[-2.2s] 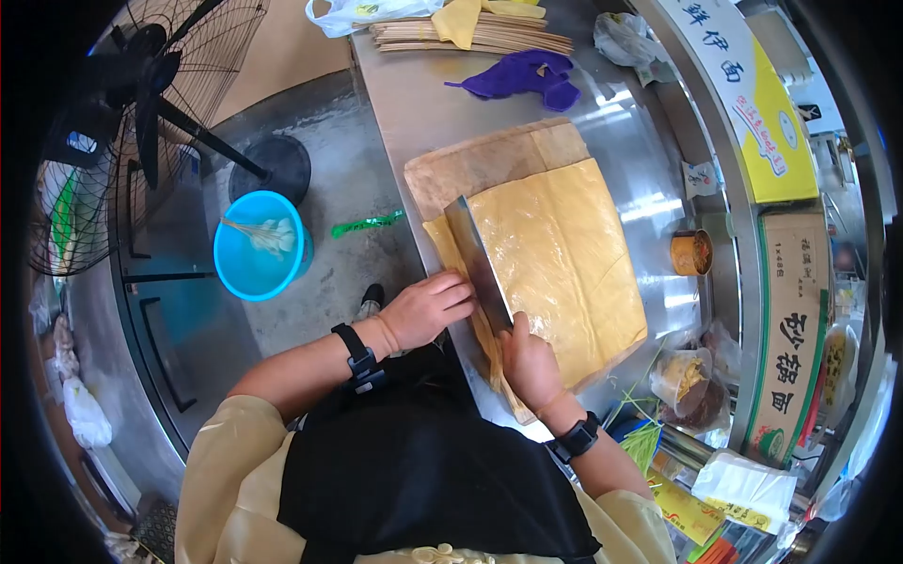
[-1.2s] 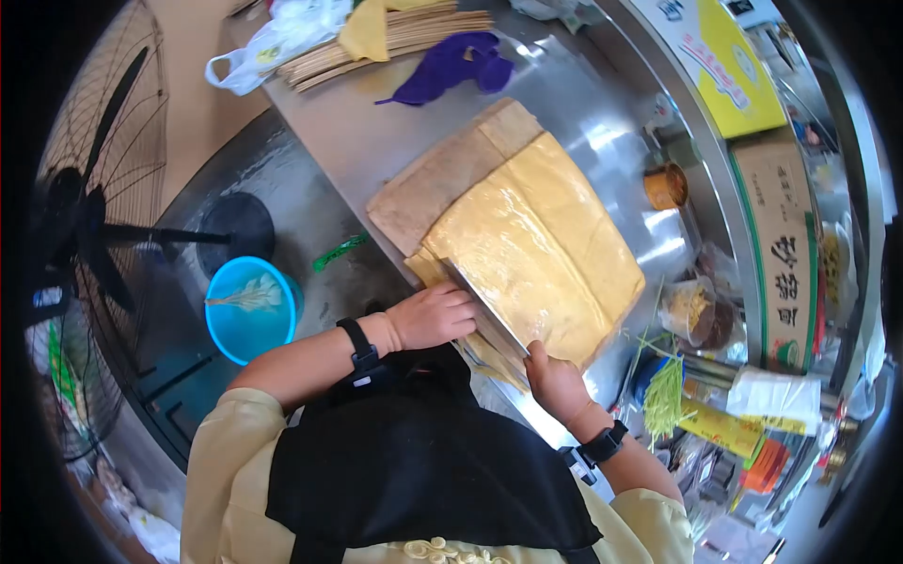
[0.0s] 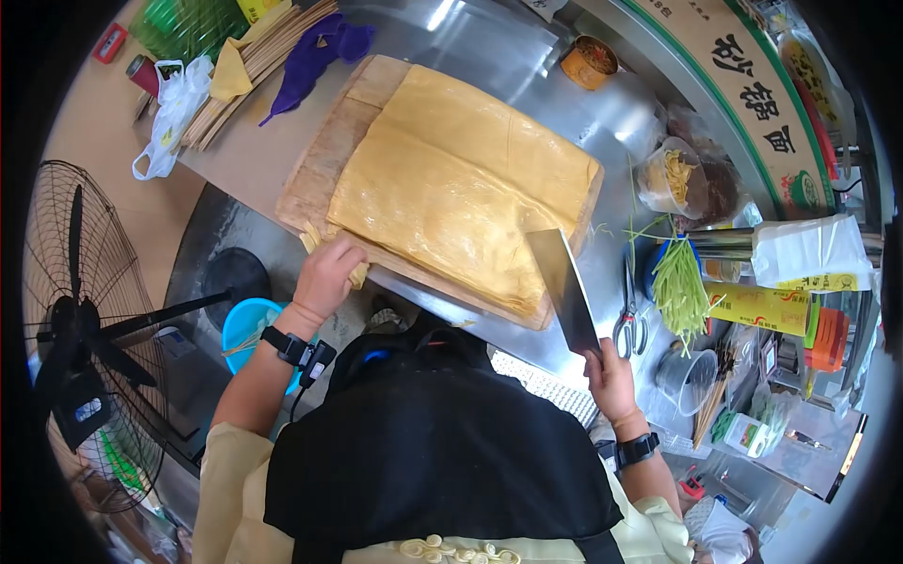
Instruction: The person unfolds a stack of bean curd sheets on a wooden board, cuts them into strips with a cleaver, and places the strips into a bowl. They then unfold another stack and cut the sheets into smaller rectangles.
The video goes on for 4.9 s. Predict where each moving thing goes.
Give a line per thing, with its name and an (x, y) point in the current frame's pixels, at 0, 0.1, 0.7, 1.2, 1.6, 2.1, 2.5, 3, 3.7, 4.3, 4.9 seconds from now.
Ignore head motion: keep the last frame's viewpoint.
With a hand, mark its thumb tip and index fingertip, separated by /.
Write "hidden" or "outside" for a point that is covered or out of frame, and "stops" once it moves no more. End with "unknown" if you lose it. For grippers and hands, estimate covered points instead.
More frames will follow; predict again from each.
steel cleaver with wooden handle: (566, 296) (553, 288) (554, 297) (520, 289) (514, 296) (509, 290) (501, 292) (494, 293) (492, 292) (485, 286) (448, 269)
bunch of thin yellow bean curd strips: (339, 257) (390, 298) (464, 314) (464, 322) (457, 322) (453, 322) (452, 321) (451, 321) (448, 324) (443, 323) (438, 322)
left hand: (352, 270)/(364, 260) (387, 292)/(397, 286) (485, 319)/(513, 302) (487, 322)/(517, 305) (482, 320)/(503, 303) (457, 316)/(482, 294) (456, 315)/(480, 295) (458, 315)/(471, 303) stops
right hand: (586, 355)/(593, 348) (583, 345)/(590, 339) (590, 347)/(598, 342) (570, 330)/(576, 321) (567, 334)/(571, 324) (563, 330)/(568, 321) (558, 329)/(563, 320) (550, 330)/(555, 319) (549, 327)/(554, 316) (542, 324)/(545, 309) (510, 308)/(516, 294)

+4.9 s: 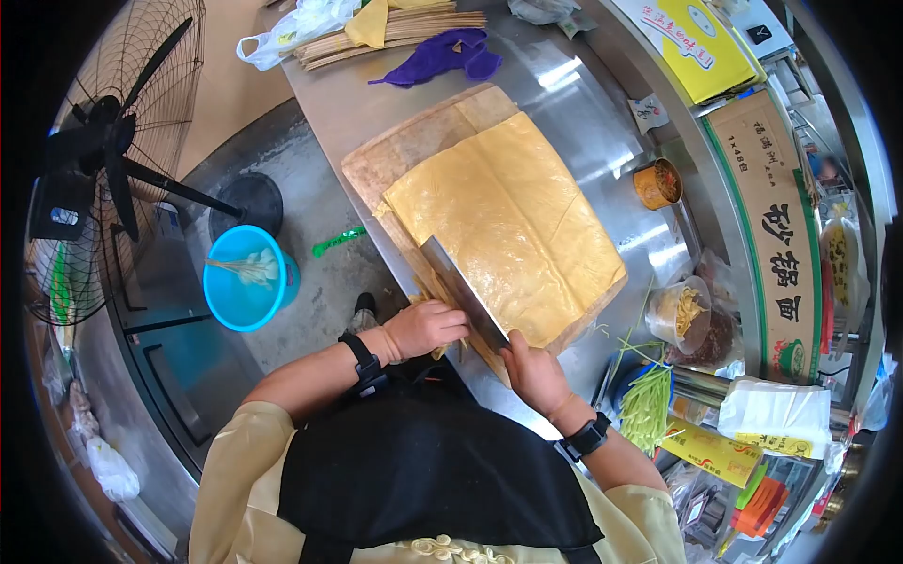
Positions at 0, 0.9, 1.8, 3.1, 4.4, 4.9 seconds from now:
steel cleaver with wooden handle: (467, 295) (569, 290) (548, 235) (547, 248) stops
bunch of thin yellow bean curd strips: (433, 336) (382, 254) (538, 90) (659, 309) (688, 311) hidden
left hand: (454, 336)/(463, 333) (395, 219)/(405, 215) (554, 91)/(560, 96) (669, 299)/(674, 311) (401, 226)/(405, 219) (478, 206)/(509, 189)
right hand: (502, 354)/(513, 345) (582, 362)/(588, 350) (537, 292)/(572, 265) (642, 313)/(642, 303) (695, 313)/(706, 302) (582, 323)/(588, 310)

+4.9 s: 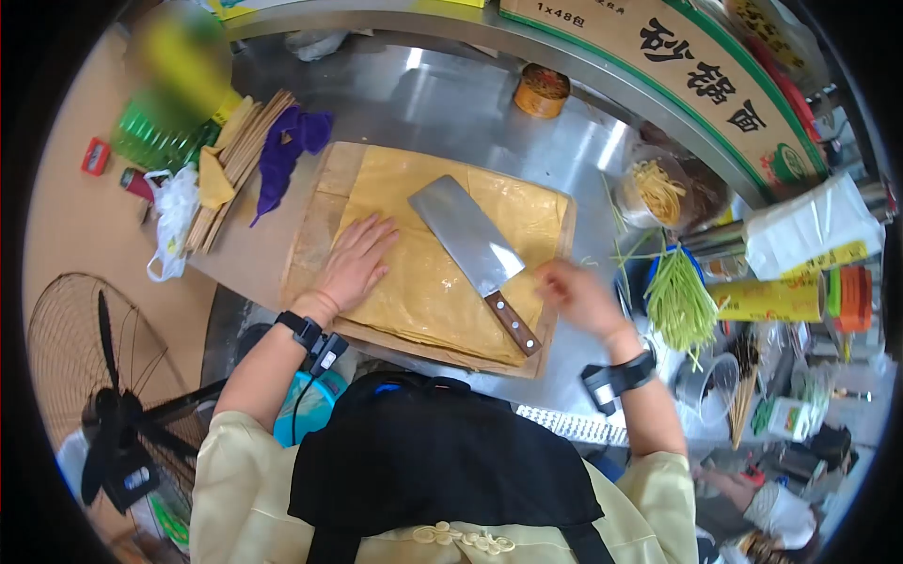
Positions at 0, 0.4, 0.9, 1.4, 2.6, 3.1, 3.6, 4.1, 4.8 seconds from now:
steel cleaver with wooden handle: (471, 245) (471, 239) (593, 319) (572, 304) (569, 313) (569, 313) (570, 308) (587, 308) (371, 185)
left hand: (384, 267)/(395, 234) (377, 308)/(399, 278) (387, 354)/(417, 342) (441, 379)/(456, 383) (310, 325)/(317, 319) (248, 286)/(256, 278) (377, 299)/(403, 273) (367, 307)/(392, 283) (340, 181)/(349, 168)
right hand: (543, 293)/(542, 276) (502, 319)/(511, 296) (564, 379)/(579, 372) (565, 368)/(586, 351) (465, 386)/(465, 373) (540, 406)/(539, 398) (567, 371)/(584, 345) (559, 368)/(572, 367) (372, 240)/(374, 250)

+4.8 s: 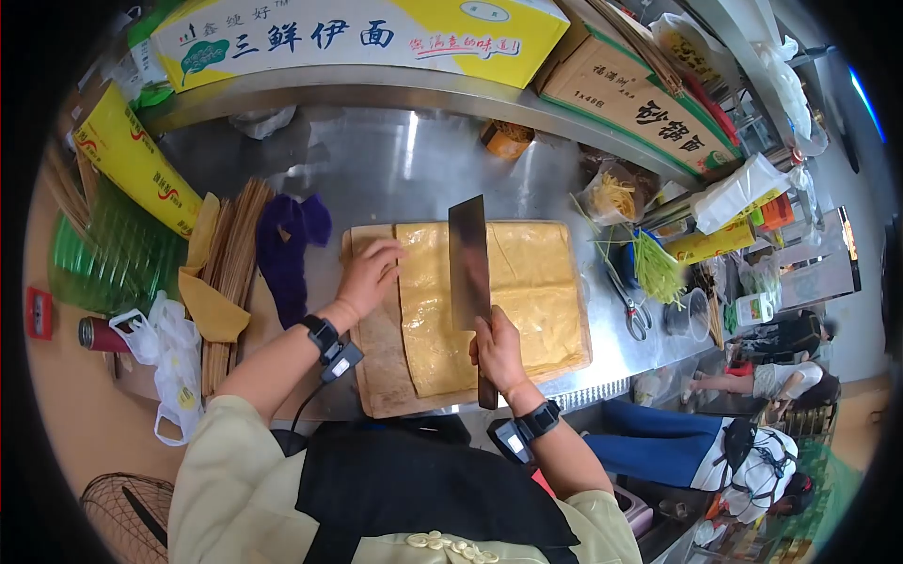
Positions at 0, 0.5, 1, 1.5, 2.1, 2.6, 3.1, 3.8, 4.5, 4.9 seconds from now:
steel cleaver with wooden handle: (471, 271) (512, 261) stops
left hand: (399, 270)/(404, 255) (453, 275)/(465, 242) (461, 291)/(471, 258) unknown
right hand: (477, 317)/(479, 324) (516, 311)/(522, 320) (520, 310)/(523, 312) (524, 318)/(525, 306) (521, 318)/(523, 307) (518, 319)/(523, 304) (512, 318)/(518, 302) (517, 315)/(520, 304) stops

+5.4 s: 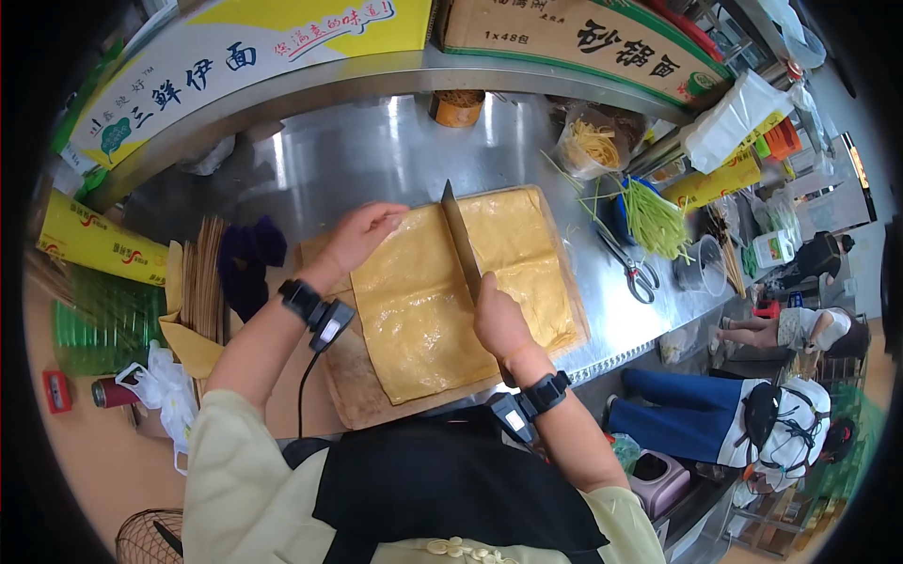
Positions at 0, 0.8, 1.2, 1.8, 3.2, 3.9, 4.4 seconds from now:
steel cleaver with wooden handle: (461, 247) (462, 250) (463, 250) (461, 244) (487, 328) (488, 324) (514, 398)
left hand: (396, 222)/(404, 212) (460, 180)/(457, 193) (461, 190)/(454, 199) (423, 222)/(427, 198) (455, 325)/(452, 279) (466, 347)/(464, 299) (466, 347)/(465, 299)
right hand: (484, 304)/(487, 287) (482, 308)/(486, 293) (484, 307)/(488, 293) (483, 302)/(488, 281) (509, 390)/(514, 372) (507, 388)/(514, 372) (532, 451)/(540, 433)

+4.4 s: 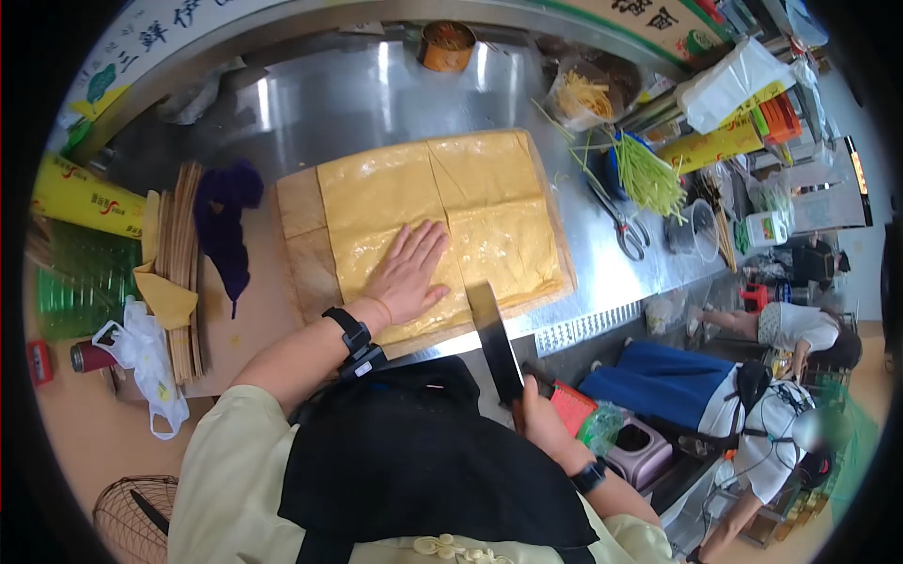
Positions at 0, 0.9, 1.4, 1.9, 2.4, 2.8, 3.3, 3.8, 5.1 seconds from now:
steel cleaver with wooden handle: (497, 347) (380, 188) (378, 192) (381, 191) (378, 193) (378, 192) (381, 196) (378, 197) (383, 191)
left hand: (445, 286)/(445, 234) (352, 227)/(343, 185) (346, 219)/(330, 175) stops
right hand: (515, 405)/(523, 386) (404, 246)/(409, 224) (402, 248)/(406, 227) (401, 249)/(407, 228) (399, 251)/(405, 229) (400, 249)/(406, 230) (400, 253)/(405, 234) (392, 251)/(403, 232) (398, 256)/(403, 239)

